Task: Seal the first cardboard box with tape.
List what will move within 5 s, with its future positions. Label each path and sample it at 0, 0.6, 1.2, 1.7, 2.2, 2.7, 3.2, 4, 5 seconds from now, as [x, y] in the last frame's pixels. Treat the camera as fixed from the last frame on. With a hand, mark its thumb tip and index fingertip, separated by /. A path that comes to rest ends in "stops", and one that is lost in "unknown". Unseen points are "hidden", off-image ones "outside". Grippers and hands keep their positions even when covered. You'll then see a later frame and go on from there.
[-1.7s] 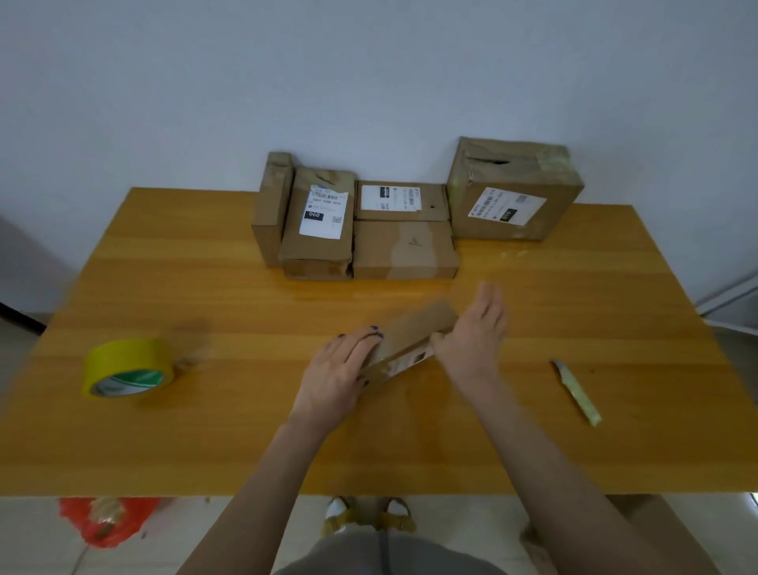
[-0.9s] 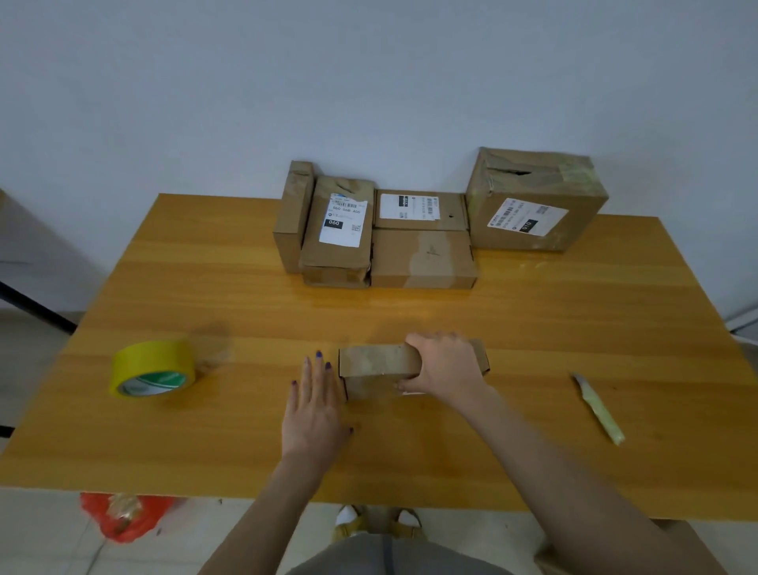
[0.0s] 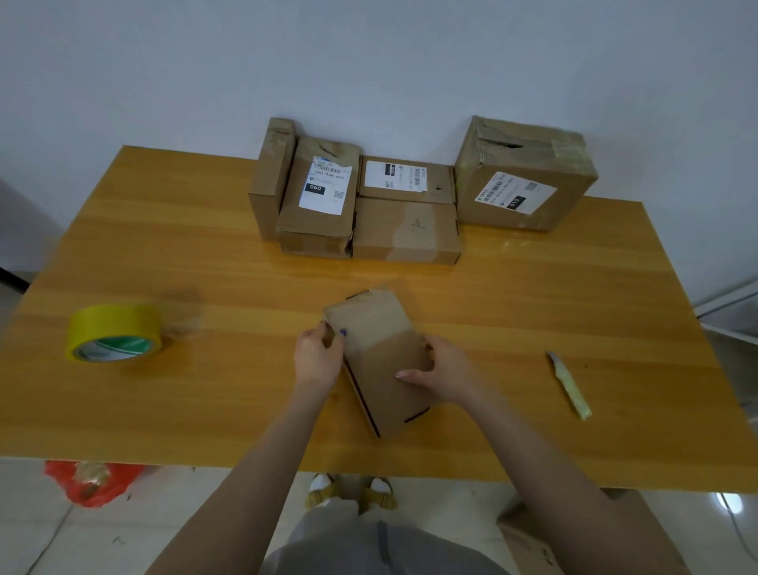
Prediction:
small flat cardboard box with torn white label: [379, 362] [377, 370] [375, 368] [368, 321] [367, 321] [365, 309] [312, 193] [50, 156] [122, 182]
left hand: [342, 329]/[329, 321] [381, 339]/[380, 305] [357, 342]/[331, 310] [329, 333]/[298, 306] [346, 311]/[355, 261] [297, 270]/[303, 301] [263, 242]/[264, 224] [8, 217]/outside [67, 199]/[68, 201]
right hand: [393, 371]/[419, 333] [388, 374]/[406, 348] [385, 369]/[404, 347] [381, 337]/[405, 274] [376, 335]/[387, 298] [401, 335]/[397, 296] [416, 218]/[441, 179] [37, 199]/[81, 173] [115, 207]/[135, 210]

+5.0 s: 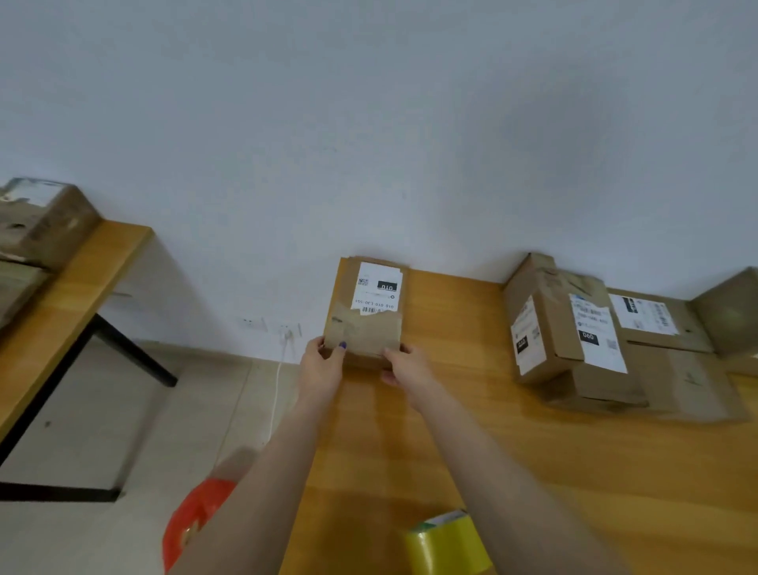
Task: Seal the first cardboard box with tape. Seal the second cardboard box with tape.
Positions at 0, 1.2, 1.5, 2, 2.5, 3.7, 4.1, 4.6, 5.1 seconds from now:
small flat cardboard box with pen mark: [685, 383] [685, 383] [685, 383] [686, 387] [680, 408] outside outside stops
left hand: [341, 343]/[326, 337] [508, 311]/[491, 279] [629, 341]/[610, 308] [691, 422]/[694, 376] [697, 471]/[698, 417] outside outside [589, 534]/[568, 503] [498, 519]/[467, 491]
right hand: [385, 351]/[388, 347] [617, 311]/[620, 294] [755, 364]/[749, 348] outside/[757, 414] outside/[756, 451] outside outside outside [655, 529]/[646, 534]

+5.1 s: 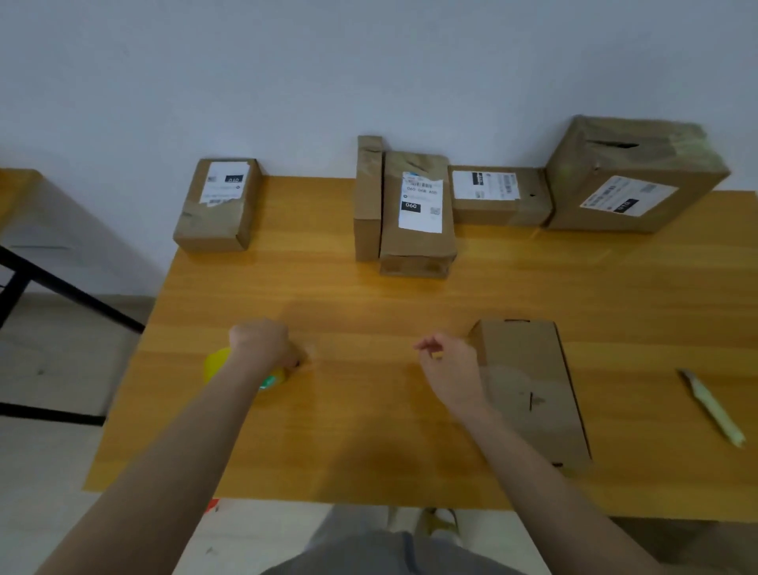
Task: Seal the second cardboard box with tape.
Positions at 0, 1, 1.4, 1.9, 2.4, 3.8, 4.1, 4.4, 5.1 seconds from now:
yellow roll of packing tape: [244, 369] [227, 376] [258, 377] [305, 327] [381, 384] [466, 432] [456, 419] [455, 411] [467, 442]
left hand: [295, 354]/[277, 339] [282, 346]/[269, 342] [293, 353]/[273, 343] [349, 314]/[338, 285] [425, 355]/[416, 331] [498, 377]/[493, 362] [491, 382]/[478, 354] [491, 370]/[471, 329] [489, 374]/[488, 381]
right hand: [424, 346]/[415, 350] [296, 349]/[289, 342] [303, 346]/[297, 344] [364, 329]/[357, 313] [445, 363]/[451, 352] [518, 362]/[528, 371] [537, 350]/[549, 359] [530, 346]/[546, 358] [579, 345]/[583, 350]

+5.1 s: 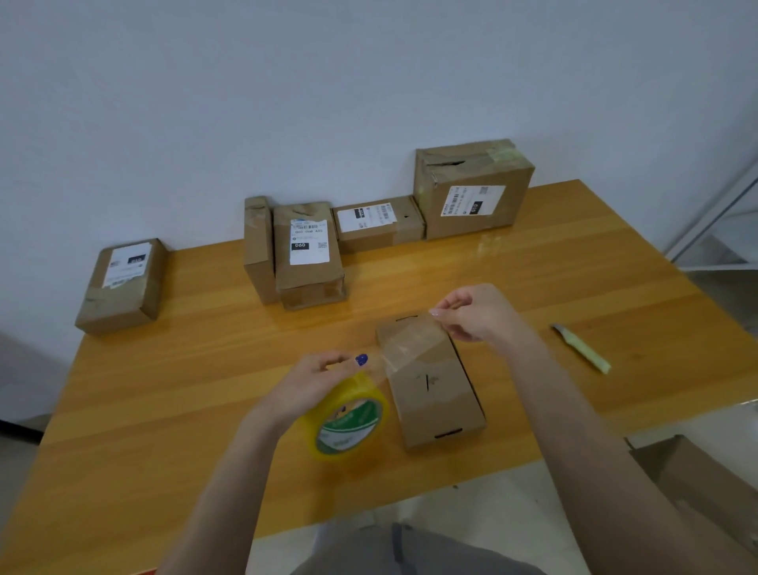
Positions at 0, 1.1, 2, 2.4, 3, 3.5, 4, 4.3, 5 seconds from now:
yellow roll of packing tape: [343, 417] [326, 402] stops
left hand: [361, 357]/[367, 365] [363, 377]/[356, 381] stops
right hand: [427, 313]/[432, 316] [432, 370]/[450, 372] [433, 368]/[449, 373] [436, 369]/[449, 375] [418, 360]/[472, 350] [434, 350]/[463, 352] [413, 366]/[466, 347] [437, 378]/[455, 370] [447, 354]/[468, 380]

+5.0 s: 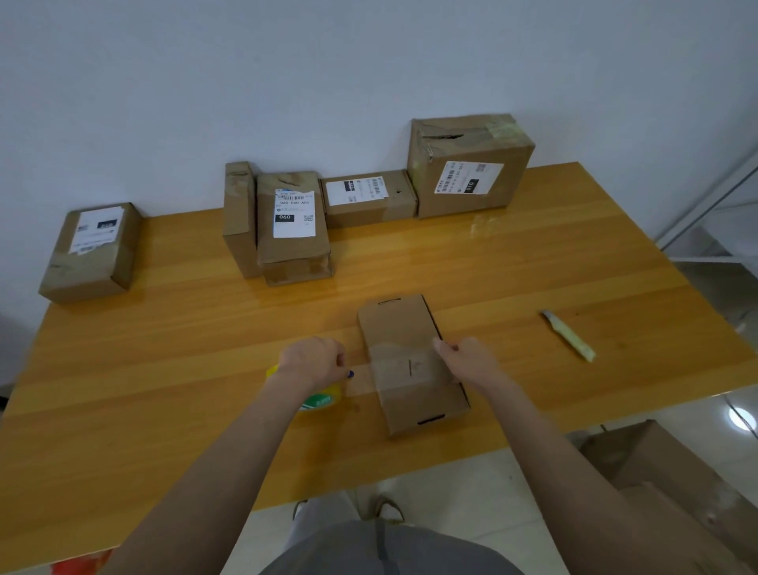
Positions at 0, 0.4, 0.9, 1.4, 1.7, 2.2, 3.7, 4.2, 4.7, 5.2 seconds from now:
small flat cardboard box with pen mark: [412, 364] [411, 363] [408, 363] [413, 365] [412, 367] [406, 365] [433, 350] [443, 344] [443, 334] [448, 333]
yellow roll of packing tape: [306, 387] [306, 388] [305, 387] [308, 389] [307, 390] [302, 390] [384, 385] [396, 378] [401, 371] [406, 370]
left hand: [342, 360]/[339, 365] [343, 360]/[337, 363] [343, 360]/[337, 364] [345, 363]/[339, 368] [347, 365]/[338, 367] [343, 363]/[336, 362] [413, 346]/[417, 350] [435, 338]/[430, 351] [434, 331]/[433, 341] [441, 335]/[438, 337]
right hand: [434, 337]/[454, 364] [418, 339]/[442, 351] [409, 351]/[439, 336] [444, 333]/[452, 322] [389, 323]/[420, 298] [370, 356]/[421, 316] [436, 381]/[440, 334] [430, 383]/[450, 318] [444, 375]/[458, 312] [453, 378]/[451, 321]

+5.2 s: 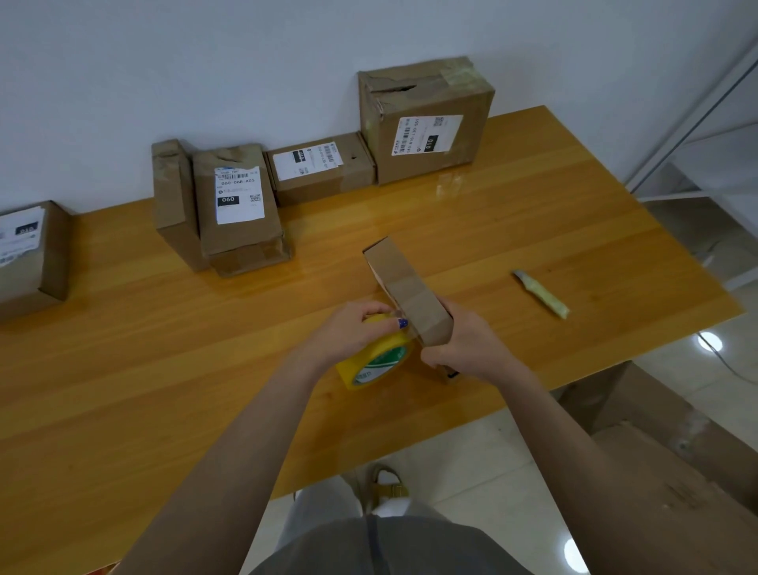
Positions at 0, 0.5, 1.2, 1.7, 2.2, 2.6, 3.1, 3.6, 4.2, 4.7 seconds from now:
small flat cardboard box with pen mark: [415, 308] [435, 307] [430, 308] [411, 306] [414, 310] [412, 312] [414, 318] [402, 305] [393, 285] [391, 282]
yellow roll of packing tape: [373, 353] [392, 347] [396, 348] [387, 341] [406, 319] [386, 344] [367, 371] [335, 364] [324, 349] [321, 347]
left hand: [406, 313]/[404, 315] [420, 307]/[412, 305] [422, 310]/[413, 307] [409, 304]/[384, 326] [408, 291]/[412, 309] [403, 299]/[382, 313] [388, 313]/[361, 352] [345, 316]/[330, 353] [332, 302]/[318, 338] [332, 302]/[321, 316]
right hand: [423, 356]/[417, 296] [423, 260]/[436, 298] [410, 255]/[434, 277] [391, 277]/[408, 268] [407, 265]/[438, 294] [411, 265]/[451, 292] [419, 266]/[437, 306] [407, 251]/[438, 285] [399, 223]/[421, 267] [403, 219]/[416, 272]

